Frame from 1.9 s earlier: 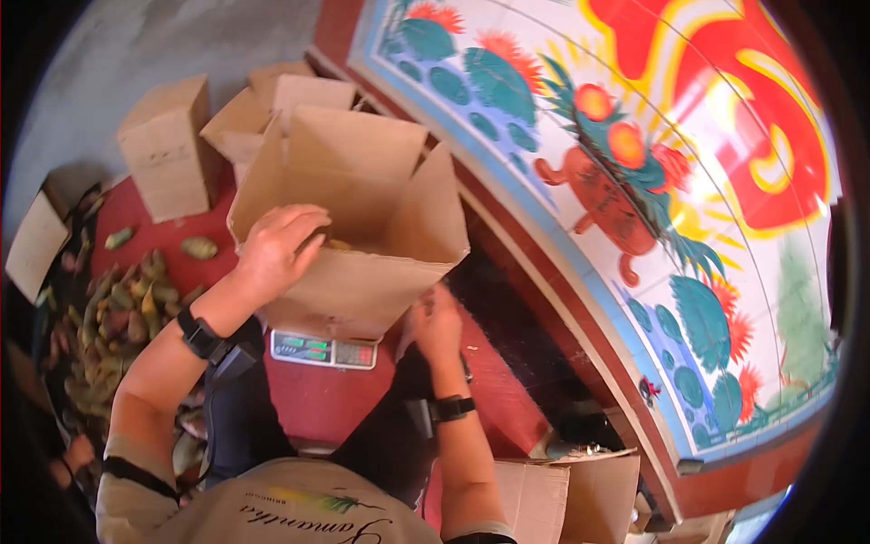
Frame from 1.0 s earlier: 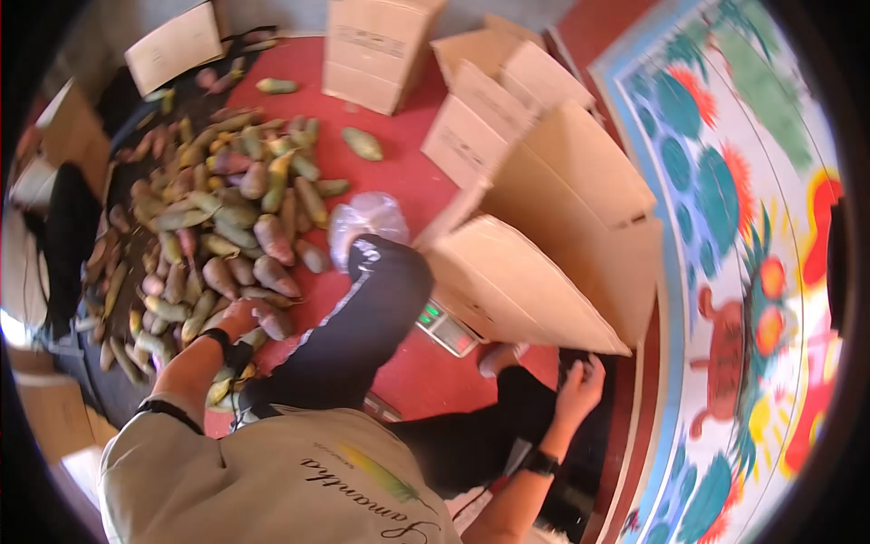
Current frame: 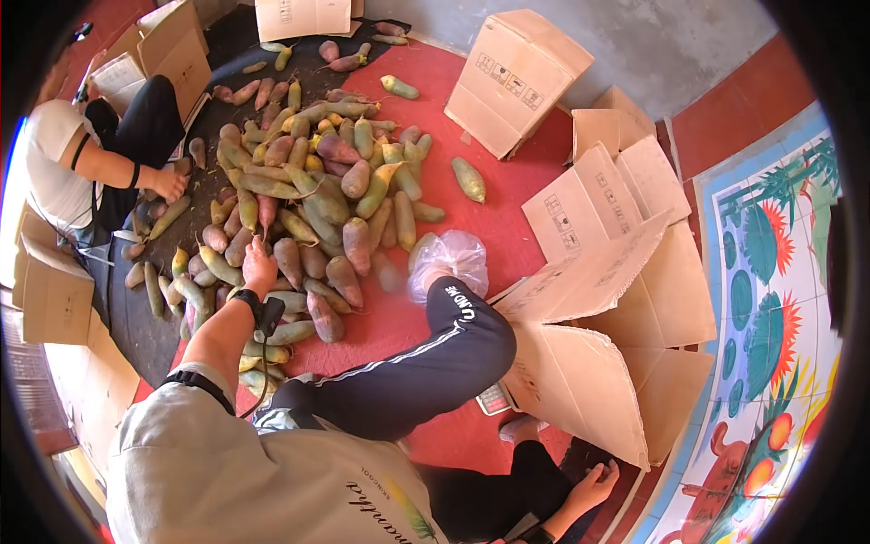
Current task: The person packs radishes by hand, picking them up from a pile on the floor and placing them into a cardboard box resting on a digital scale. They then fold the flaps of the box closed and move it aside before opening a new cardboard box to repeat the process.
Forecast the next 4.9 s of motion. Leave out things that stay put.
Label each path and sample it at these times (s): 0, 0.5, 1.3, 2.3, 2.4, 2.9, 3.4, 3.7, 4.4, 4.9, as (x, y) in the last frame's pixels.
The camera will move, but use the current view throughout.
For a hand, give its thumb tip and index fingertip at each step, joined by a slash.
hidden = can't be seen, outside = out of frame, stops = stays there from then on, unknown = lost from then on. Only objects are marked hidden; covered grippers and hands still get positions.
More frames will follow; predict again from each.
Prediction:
yellow-green radish: hidden hidden (248, 220) (700, 316) (698, 340) (631, 363) hidden hidden hidden hidden
left hand: (271, 257)/(259, 236) (255, 235)/(252, 233) (245, 229)/(251, 228) (686, 267)/(684, 285) (696, 293)/(691, 311) (640, 350)/(626, 346) (637, 366)/(631, 363) (555, 315)/(564, 307) unknown
right hand: (602, 467)/(612, 460) (602, 468)/(611, 463) (601, 456)/(608, 451) (600, 466)/(608, 463) (600, 467)/(607, 464) (600, 466)/(609, 462) (599, 465)/(607, 462) (604, 465)/(612, 463) (536, 533)/(538, 533) outside

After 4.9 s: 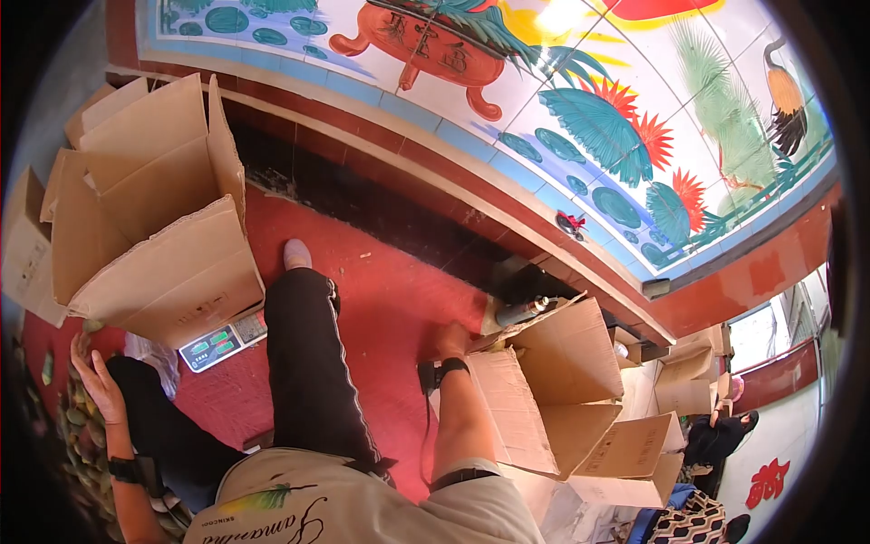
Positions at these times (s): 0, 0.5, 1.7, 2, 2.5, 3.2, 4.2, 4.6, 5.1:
open cardboard box with handwritten mark: (541, 394) (533, 394) (551, 424) (551, 428) (533, 430) (554, 428) stops
black marker pen: hidden hidden hidden hidden hidden (472, 417) (495, 414) (497, 410) hidden
right hand: (442, 327)/(447, 328) (446, 360)/(447, 364) (490, 368)/(496, 365) (493, 375)/(499, 366) (482, 390)/(486, 377) (469, 424)/(473, 414) (491, 428)/(497, 410) (492, 422)/(495, 417) (483, 389)/(487, 387)

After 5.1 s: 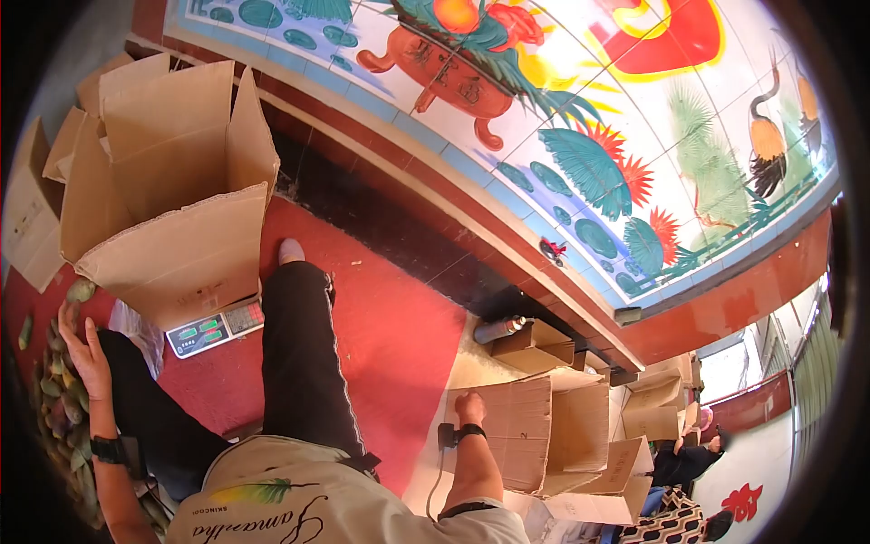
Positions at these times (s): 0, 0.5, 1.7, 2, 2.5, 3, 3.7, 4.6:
left hand: (83, 319)/(64, 300) (81, 323)/(61, 306) (88, 338)/(65, 318) (90, 340)/(66, 317) (97, 339)/(71, 319) stops
right hand: (462, 396)/(465, 395) (470, 397)/(475, 393) (392, 329)/(397, 324) (374, 304)/(377, 298) (233, 225)/(231, 183) (248, 281)/(246, 245) (237, 299)/(235, 274) (237, 299)/(233, 276)

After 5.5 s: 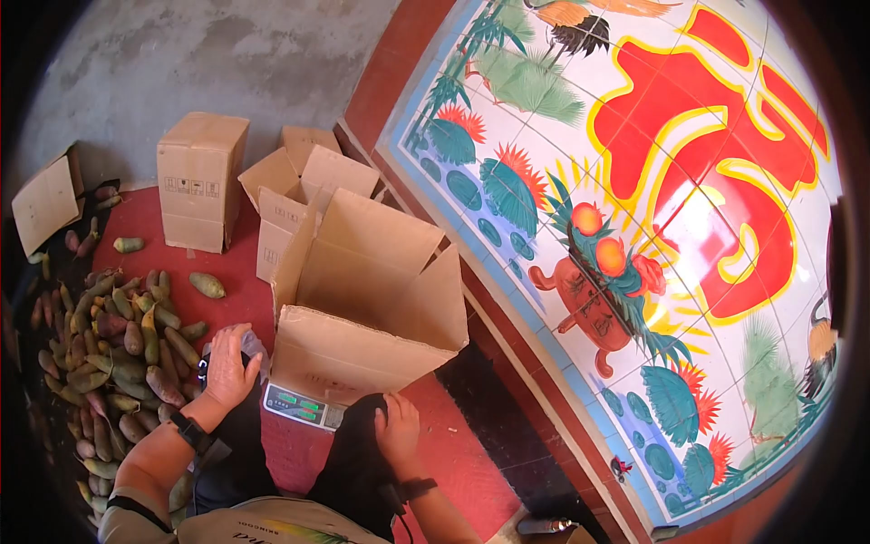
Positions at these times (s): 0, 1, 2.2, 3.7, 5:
large open cardboard box: (366, 299) (366, 301) (360, 300) (367, 304) (355, 314)
left hand: (255, 358)/(246, 327) (261, 294)/(252, 267) (286, 262)/(277, 263) (300, 273)/(291, 278) (301, 363)/(289, 311)
right hand: (379, 410)/(387, 396) (465, 325)/(467, 323) (450, 326)/(450, 339) (461, 331)/(462, 334) (474, 343)/(469, 347)

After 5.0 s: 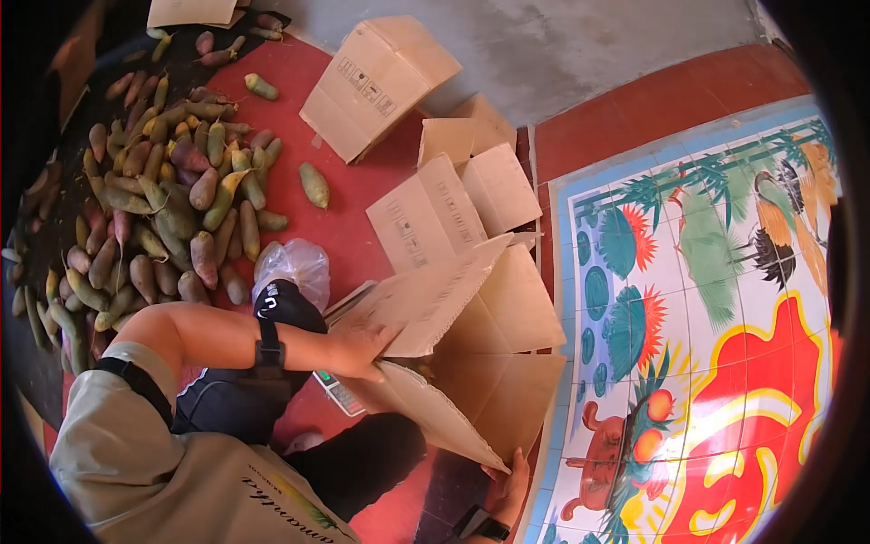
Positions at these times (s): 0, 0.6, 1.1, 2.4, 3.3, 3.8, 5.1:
empty open cardboard box: (451, 197) (451, 197) (451, 197) (451, 197) (466, 198) (456, 175) (460, 182)
left hand: (380, 378)/(404, 321) (381, 360)/(407, 310) (366, 341)/(403, 302) (415, 244)/(432, 227) (439, 217)/(438, 215) (424, 222)/(428, 216) (359, 335)/(370, 323)
right hand: (523, 451)/(512, 444) (525, 448)/(506, 441) (517, 472)/(501, 456) (451, 458)/(444, 458) (441, 464)/(439, 465) (441, 461)/(439, 466) (450, 450)/(453, 447)

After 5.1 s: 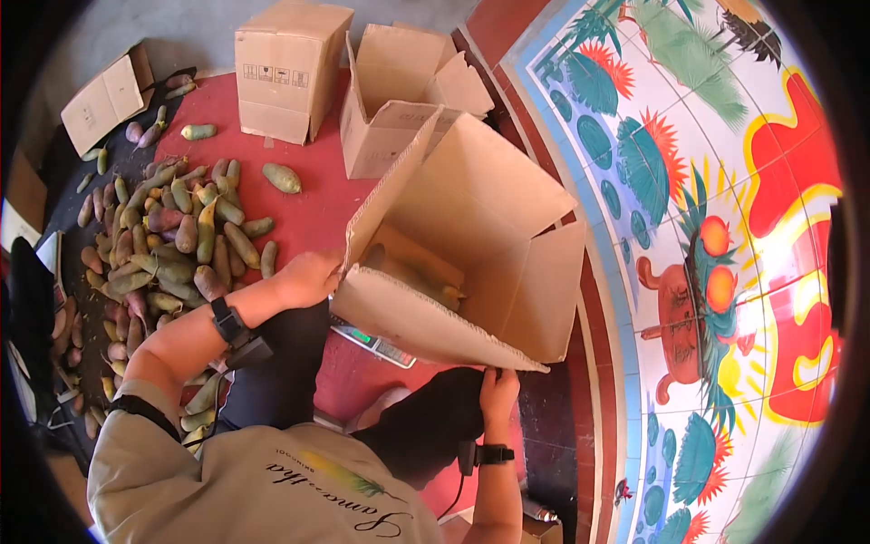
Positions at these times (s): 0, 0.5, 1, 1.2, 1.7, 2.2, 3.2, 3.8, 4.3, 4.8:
reddish-purple radish: hidden hidden (225, 363) (225, 363) (225, 363) (225, 363) (236, 376) hidden hidden (217, 224)
left hand: (336, 276)/(342, 261) (333, 278)/(339, 263) (225, 319)/(227, 310) (205, 365)/(205, 361) (182, 376)/(173, 362) (164, 347)/(150, 335) (225, 377)/(215, 369) (231, 369)/(238, 354) (219, 351)/(215, 350) (183, 237)/(179, 217)
right hand: (494, 363)/(498, 358) (495, 368)/(500, 362) (503, 374)/(506, 367) (504, 374)/(506, 369) (506, 377)/(507, 371) (507, 380)/(507, 375) (505, 380)/(506, 377) (502, 382)/(505, 378) stops

